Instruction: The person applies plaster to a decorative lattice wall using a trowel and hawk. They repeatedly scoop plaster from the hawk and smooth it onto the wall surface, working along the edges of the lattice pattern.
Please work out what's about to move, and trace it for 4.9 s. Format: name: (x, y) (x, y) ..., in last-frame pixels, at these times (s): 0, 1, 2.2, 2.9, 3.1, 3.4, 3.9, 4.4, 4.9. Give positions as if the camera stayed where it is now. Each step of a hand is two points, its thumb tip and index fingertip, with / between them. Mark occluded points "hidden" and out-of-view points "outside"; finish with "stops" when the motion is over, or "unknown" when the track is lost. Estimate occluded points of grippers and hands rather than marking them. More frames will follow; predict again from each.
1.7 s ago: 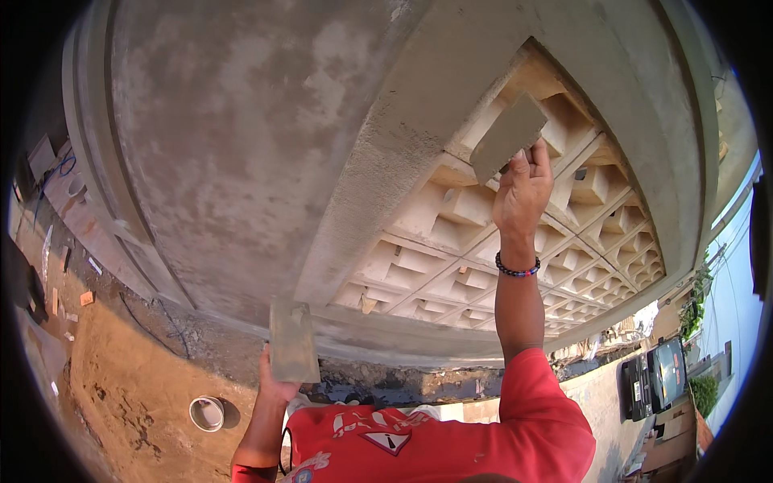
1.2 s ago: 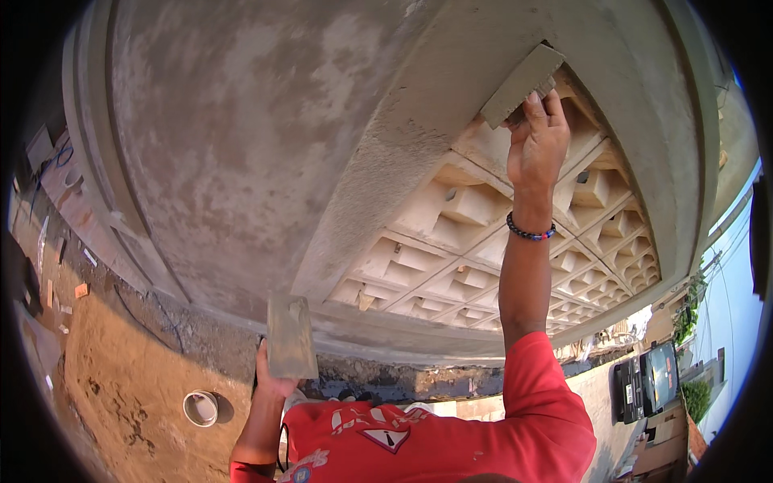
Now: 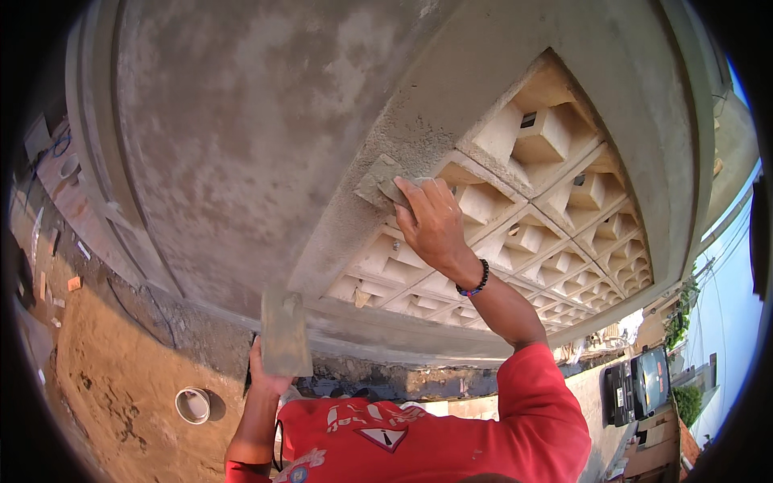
small metal plastering trowel: (384, 182) (450, 204) (507, 87) (507, 60) (396, 140) (372, 305) (388, 372) (398, 410) (404, 434)
rectangular plaster hawk with wooden handle: (285, 334) (283, 332) (267, 345) (281, 348) (284, 355) (300, 362) (360, 347) (421, 343) (423, 348)
left hand: (259, 334)/(280, 324) (256, 331)/(279, 321) (247, 340)/(265, 330) (255, 345)/(279, 335) (254, 356)/(280, 344) (267, 369)/(295, 356) (342, 344)/(360, 337) (406, 336)/(421, 337) (413, 341)/(424, 344)
right hand: (411, 203)/(411, 174) (454, 209)/(462, 190) (514, 98)/(509, 81) (524, 73)/(535, 57) (406, 164)/(400, 153) (388, 311)/(383, 291) (399, 402)/(399, 407) (405, 414)/(404, 420) (408, 431)/(406, 439)

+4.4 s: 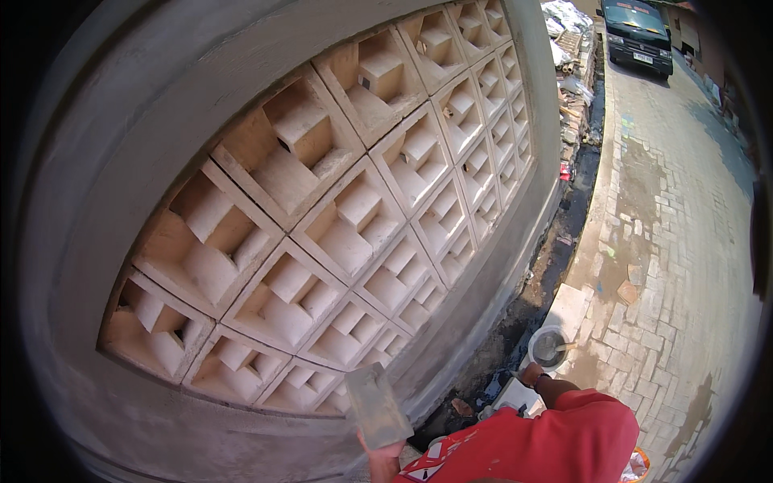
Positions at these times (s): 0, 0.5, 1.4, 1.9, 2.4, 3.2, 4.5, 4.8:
small metal plastering trowel: (484, 407) (533, 390) (569, 409) (582, 423) (591, 401) (640, 407) (673, 329) (676, 283)
rectangular plaster hawk with wooden handle: (378, 406) (385, 406) (407, 413) (419, 422) (472, 413) (608, 354) (644, 248) (650, 240)
left hand: (359, 419)/(372, 405) (368, 414)/(381, 404) (387, 417)/(406, 405) (403, 424)/(424, 414) (454, 423)/(469, 411) (597, 359)/(606, 352) (638, 251)/(643, 246) (645, 245)/(649, 239)
right hand: (518, 374)/(526, 374) (531, 387)/(541, 388) (573, 406)/(572, 408) (584, 423)/(585, 419) (595, 399)/(592, 395) (643, 409)/(643, 410) (675, 330)/(675, 332) (677, 281)/(675, 282)

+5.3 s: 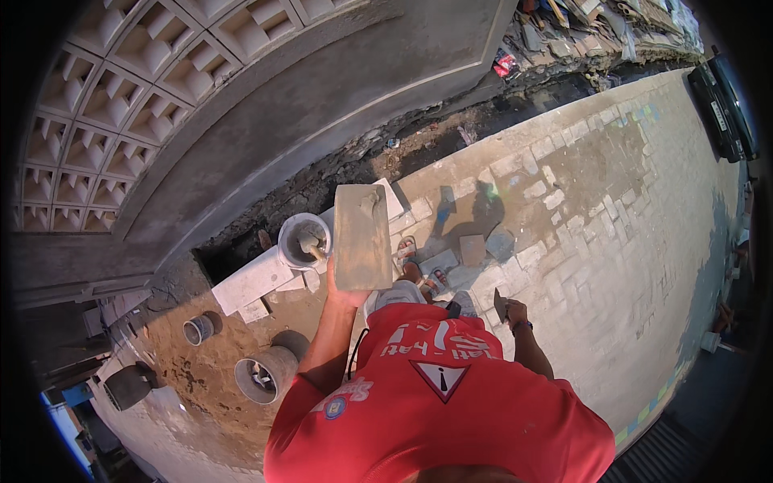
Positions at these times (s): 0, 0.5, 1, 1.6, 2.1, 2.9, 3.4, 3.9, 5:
small metal plastering trowel: (501, 305) (490, 207) (415, 69) (383, 62) (372, 58) hidden hidden hidden hidden
rectangular plaster hawk with wooden handle: (362, 237) (335, 183) (368, 97) (356, 85) (299, 69) outside stops
left hand: (341, 244)/(358, 232) (314, 196)/(331, 181) (348, 99)/(362, 88) (341, 86)/(349, 80) (282, 72)/(296, 64) outside stops
right hand: (505, 303)/(502, 302) (500, 205)/(492, 200) (433, 65)/(419, 53) (397, 56)/(385, 46) (383, 46)/(368, 45) unknown

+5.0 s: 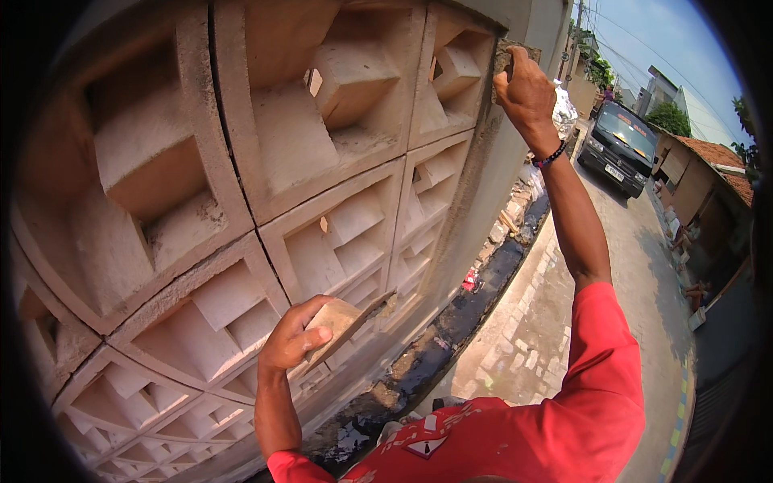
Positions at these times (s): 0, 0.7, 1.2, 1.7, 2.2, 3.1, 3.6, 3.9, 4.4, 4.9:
small metal plastering trowel: (510, 63) (509, 83) (507, 63) (501, 81) (504, 80) (486, 139) (523, 66) (496, 139) (503, 94) (510, 139)
right hand: (504, 72)/(512, 52) (496, 89)/(504, 72) (505, 66)/(509, 44) (498, 67)/(505, 57) (498, 79)/(504, 57) (491, 133)/(496, 118) (527, 62)/(527, 48) (504, 135)/(509, 117) (510, 106)/(514, 89) (509, 140)/(516, 115)

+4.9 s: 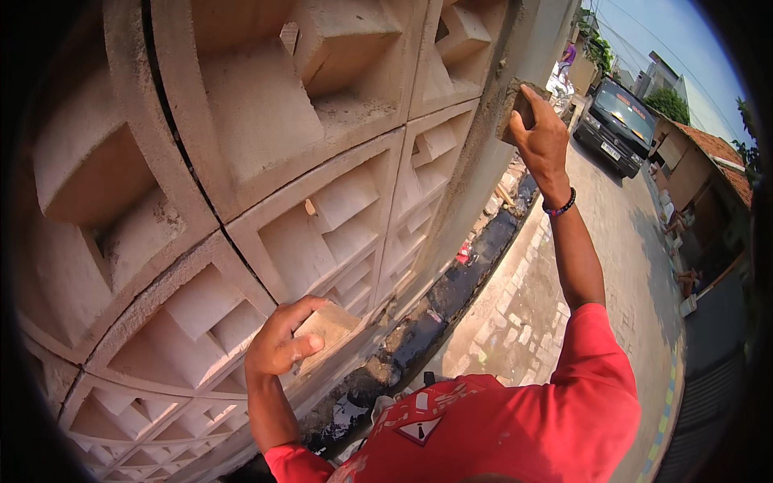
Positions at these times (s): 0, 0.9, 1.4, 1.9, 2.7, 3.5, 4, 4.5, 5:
small metal plastering trowel: (519, 112) (512, 61) (506, 93) (491, 121) (488, 131) (509, 82) (504, 58) (539, 62) (531, 61)
right hand: (518, 114)/(526, 86) (510, 59)/(517, 45) (501, 92)/(511, 69) (491, 109)/(500, 101) (488, 120)/(496, 108) (508, 78)/(513, 66) (498, 58)/(507, 51) (547, 61)/(548, 43) (539, 52)/(542, 40)

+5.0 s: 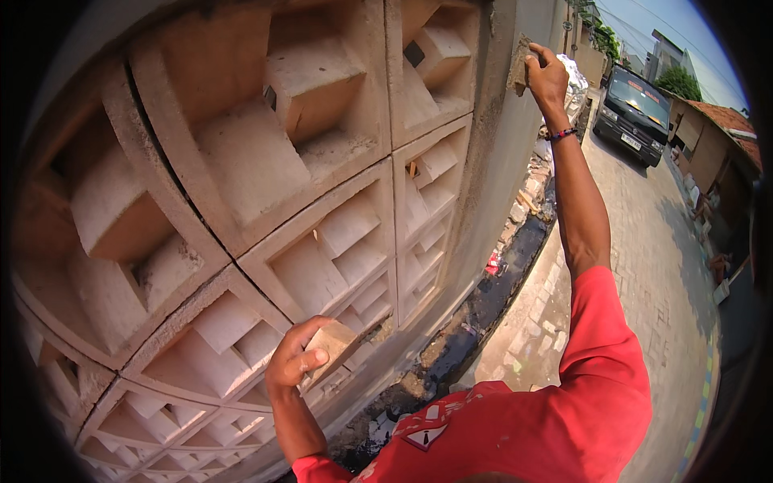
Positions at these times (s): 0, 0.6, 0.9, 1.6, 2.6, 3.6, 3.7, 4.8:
small metal plastering trowel: (521, 65) (503, 50) (513, 92) (518, 48) (489, 41) (502, 25) (503, 26) (524, 64)
left hand: (323, 358)/(336, 329) (321, 361)/(332, 332) (320, 359)/(332, 331) (304, 358)/(318, 330) (303, 359)/(317, 333) (326, 364)/(338, 333) stops
right hand: (527, 55)/(528, 42) (504, 50)/(506, 35) (518, 87)/(520, 77) (522, 40)/(523, 31) (503, 29)/(504, 15) (489, 37)/(501, 29) (489, 38)/(500, 29) (528, 68)/(530, 47)

